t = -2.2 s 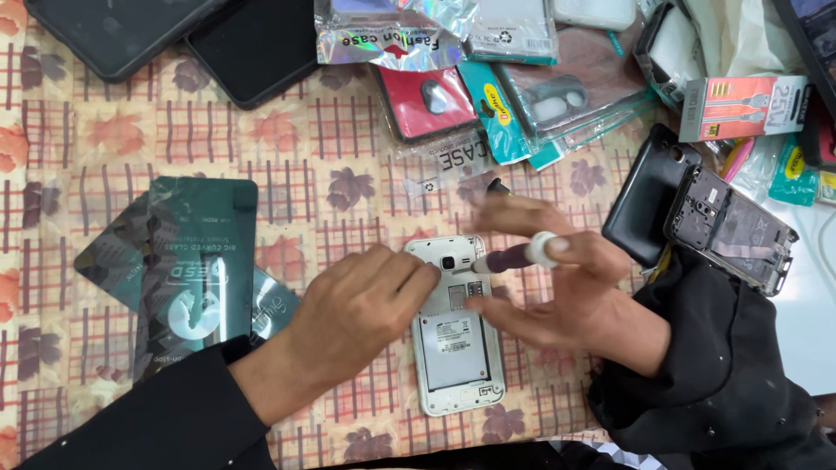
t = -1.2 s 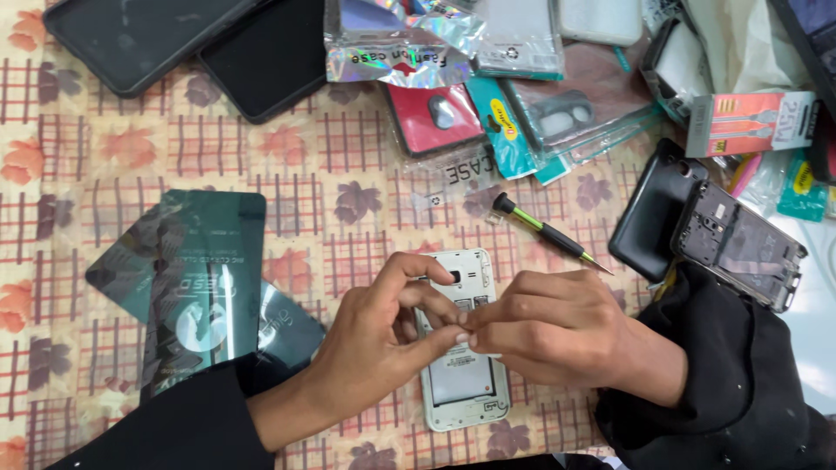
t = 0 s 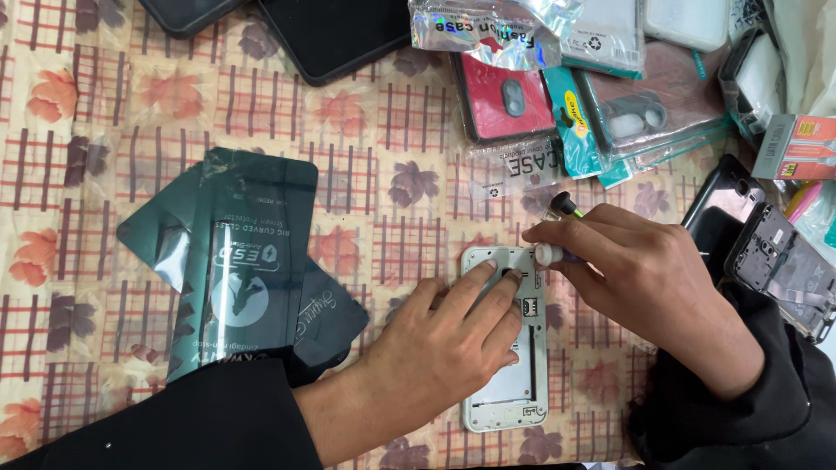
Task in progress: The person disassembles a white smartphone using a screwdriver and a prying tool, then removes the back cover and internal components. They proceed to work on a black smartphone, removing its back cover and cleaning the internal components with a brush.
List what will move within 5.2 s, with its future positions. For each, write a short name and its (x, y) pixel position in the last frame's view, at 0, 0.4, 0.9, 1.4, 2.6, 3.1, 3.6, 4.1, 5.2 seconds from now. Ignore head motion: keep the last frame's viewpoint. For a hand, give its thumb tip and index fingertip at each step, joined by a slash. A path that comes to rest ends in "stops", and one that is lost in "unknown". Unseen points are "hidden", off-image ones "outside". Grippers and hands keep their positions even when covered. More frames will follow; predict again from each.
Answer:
purple and white screwdriver: (555, 255) (559, 256) (667, 229) (627, 233) (703, 365) (704, 375) (699, 402) (667, 391) (681, 385)
left hand: (506, 359)/(502, 308) (507, 360)/(501, 309) (505, 348)/(503, 311) (505, 349)/(503, 309) (519, 335)/(522, 321) (518, 337)/(526, 325) (518, 336)/(525, 322) (508, 331)/(520, 318) (513, 344)/(535, 332)
right hand: (556, 261)/(536, 233) (568, 259)/(551, 225) (611, 238)/(733, 201) (591, 250)/(678, 205) (647, 359)/(741, 325) (639, 367)/(739, 348) (607, 400)/(680, 371) (799, 430)/(607, 360) (784, 419)/(634, 371)

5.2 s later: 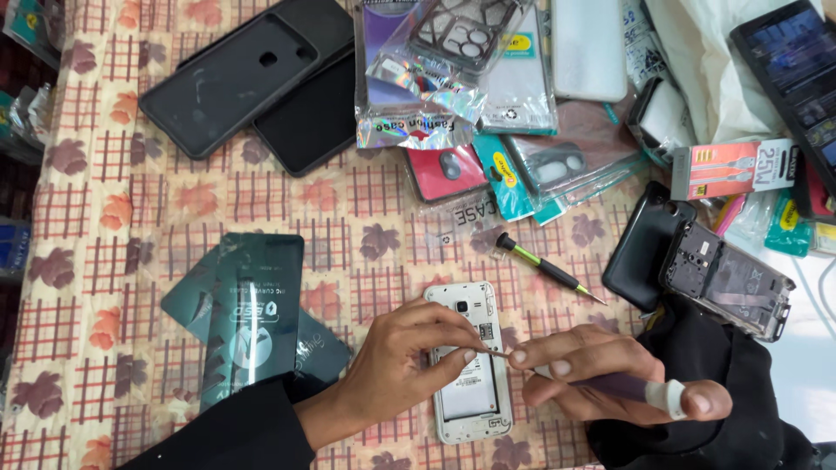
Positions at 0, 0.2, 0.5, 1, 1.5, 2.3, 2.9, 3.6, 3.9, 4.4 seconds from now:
purple and white screwdriver: (601, 381) (592, 382) (597, 384) (595, 395) (595, 409) (610, 381) (555, 275) (538, 282) (535, 285) (512, 285)
left hand: (463, 360)/(478, 347) (469, 359)/(483, 347) (472, 358)/(484, 346) (467, 366)/(481, 356) (468, 369)/(485, 359) (474, 367)/(482, 328) (464, 359)/(474, 328) stops
right hand: (688, 403)/(561, 373) (579, 408)/(558, 372) (601, 405)/(562, 377) (654, 409)/(553, 387) (662, 433)/(555, 402) (685, 398)/(547, 376) (515, 290)/(589, 264) (508, 289)/(562, 269) (510, 302)/(541, 266) (505, 298)/(528, 275)

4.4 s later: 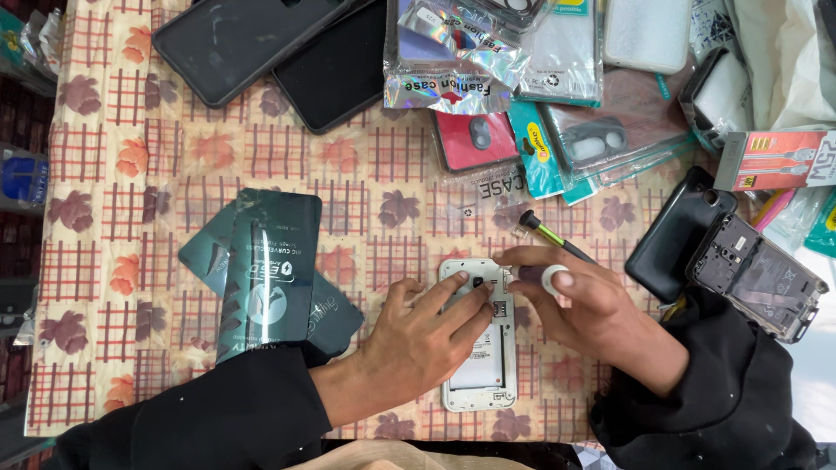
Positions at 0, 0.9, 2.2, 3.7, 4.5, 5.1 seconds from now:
purple and white screwdriver: (533, 275) (566, 279) (557, 287) (577, 293) (602, 297) (802, 366)
left hand: (468, 337)/(482, 308) (495, 461)/(524, 461) (489, 467)/(524, 467) (501, 459)/(531, 459) (510, 422)/(510, 389) (503, 429)/(516, 410)
right hand: (522, 284)/(554, 273) (529, 287)/(596, 262) (543, 287)/(579, 278) (536, 289)/(595, 283) (556, 290)/(619, 281) (670, 273)/(794, 287)

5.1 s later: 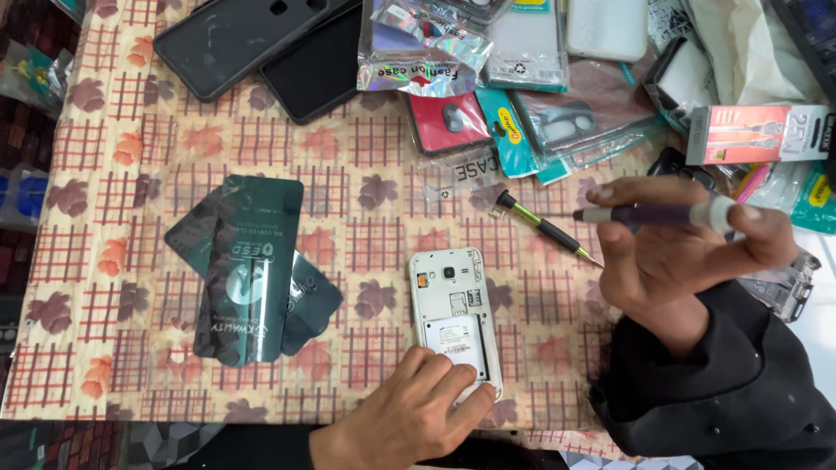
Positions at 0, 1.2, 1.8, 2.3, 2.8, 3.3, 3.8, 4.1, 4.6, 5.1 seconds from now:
purple and white screwdriver: (647, 214) hidden (554, 207) stops
black and green screwdriver: (549, 228) (520, 213) (504, 236) (494, 239) (497, 245) (500, 232) (514, 232) (500, 244) (518, 240) (733, 215)
left hand: (471, 408)/(483, 387) (453, 355)/(441, 295) (455, 351)/(443, 291) (454, 351)/(443, 290) (456, 350)/(444, 289) (457, 351)/(446, 291) (458, 354)/(448, 294) (457, 353)/(447, 293) (480, 407)/(460, 338) (468, 431)/(456, 393)
right hand: (604, 221)/(696, 205) (518, 236)/(559, 160) (498, 241)/(532, 216) (494, 245)/(515, 215) (480, 257)/(522, 226) (464, 251)/(528, 204) (488, 265)/(549, 219) (478, 281)/(528, 240) (485, 261)/(547, 237) (672, 218)/(821, 206)

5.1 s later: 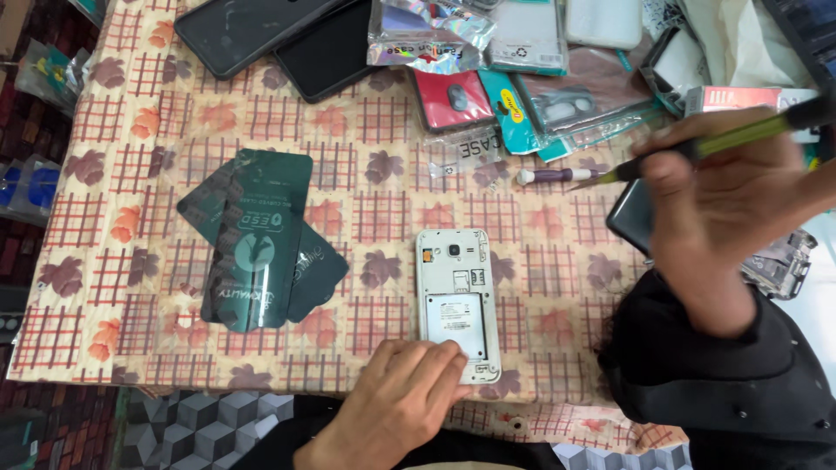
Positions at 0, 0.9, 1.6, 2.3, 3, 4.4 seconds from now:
white smartphone: (458, 307) (576, 232) (568, 225) (643, 250) (739, 257) (739, 257)
black and green screwdriver: (705, 145) (792, 236) (798, 238) (823, 260) outside (625, 356)
black smartphone with exposed internals: (781, 261) (726, 236) (732, 239) (759, 236) outside (577, 299)
left hand: (468, 398)/(456, 360) (539, 292)/(543, 267) (523, 288)/(525, 210) (633, 257)/(611, 250) (688, 223)/(688, 201) (481, 99)/(490, 72)
right hand: (653, 158)/(781, 124) (724, 298)/(809, 203) (725, 298)/(799, 214) (737, 281)/outside (803, 266)/outside (586, 351)/(613, 281)

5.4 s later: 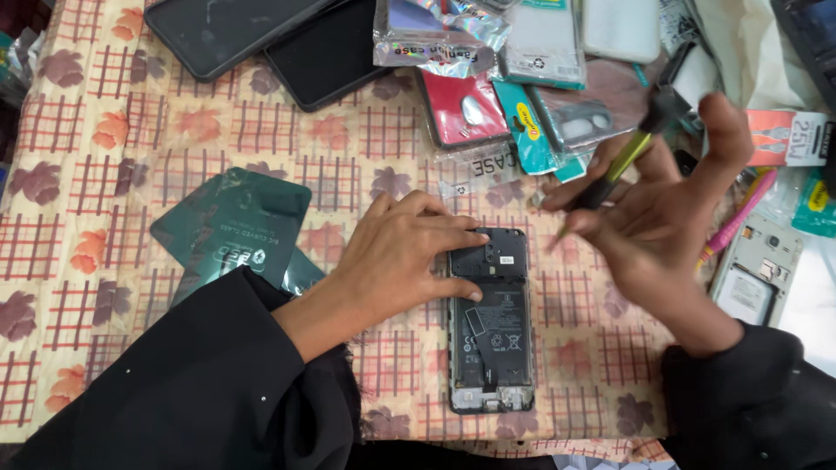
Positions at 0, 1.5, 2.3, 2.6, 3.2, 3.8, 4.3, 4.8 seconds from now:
black and green screwdriver: (617, 166) (537, 223) (541, 206) (543, 221) (549, 210) (538, 222) stops
left hand: (474, 305)/(477, 242) (471, 292)/(449, 162) (469, 281)/(460, 170) (465, 289)/(470, 181) (471, 283)/(469, 209) (468, 277)/(465, 217) (465, 280)/(456, 222) (454, 284)/(462, 218)
right hand: (560, 220)/(689, 113) (514, 248)/(564, 200) (514, 246)/(577, 186) (511, 246)/(575, 197) (519, 241)/(574, 180) (506, 248)/(566, 198) (504, 248)/(558, 195) (503, 253)/(570, 191)

